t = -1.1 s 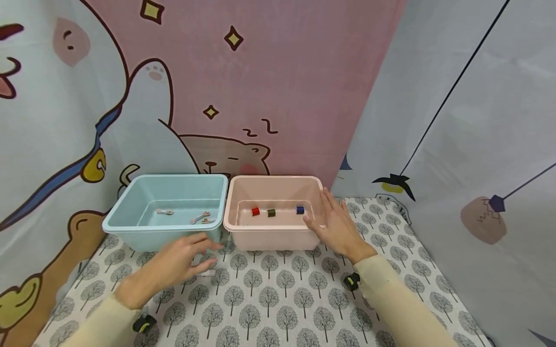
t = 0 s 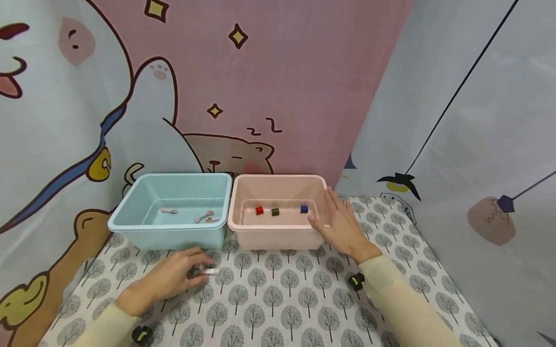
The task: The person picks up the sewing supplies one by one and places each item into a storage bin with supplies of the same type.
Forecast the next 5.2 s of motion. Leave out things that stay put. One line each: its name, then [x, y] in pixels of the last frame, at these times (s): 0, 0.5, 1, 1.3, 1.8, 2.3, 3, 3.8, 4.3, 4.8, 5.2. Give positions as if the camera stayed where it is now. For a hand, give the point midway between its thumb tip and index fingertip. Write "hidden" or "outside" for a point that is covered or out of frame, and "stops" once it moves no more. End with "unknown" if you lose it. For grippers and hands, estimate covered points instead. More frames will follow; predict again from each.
small white sewing clip: [210, 272] [211, 272] [211, 271] [211, 269] [217, 263] [221, 256] [222, 247] [212, 220] [208, 203] [204, 194] [202, 187]
left hand: [217, 273] [218, 274] [220, 275] [220, 272] [225, 267] [228, 259] [228, 251] [218, 224] [213, 207] [211, 198] [208, 190]

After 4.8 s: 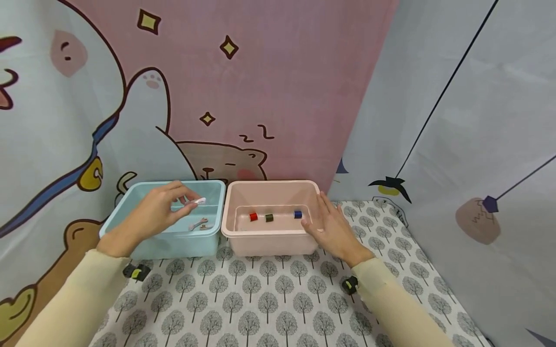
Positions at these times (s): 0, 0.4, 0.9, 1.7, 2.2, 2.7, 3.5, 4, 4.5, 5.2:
small white sewing clip: [197, 200] [196, 194] [194, 183] [191, 179] [188, 181] [193, 219] [193, 219] [193, 219] hidden hidden
left hand: [204, 204] [202, 196] [199, 187] [196, 182] [194, 184] [195, 184] [200, 185] [209, 194] [216, 207] [223, 219]

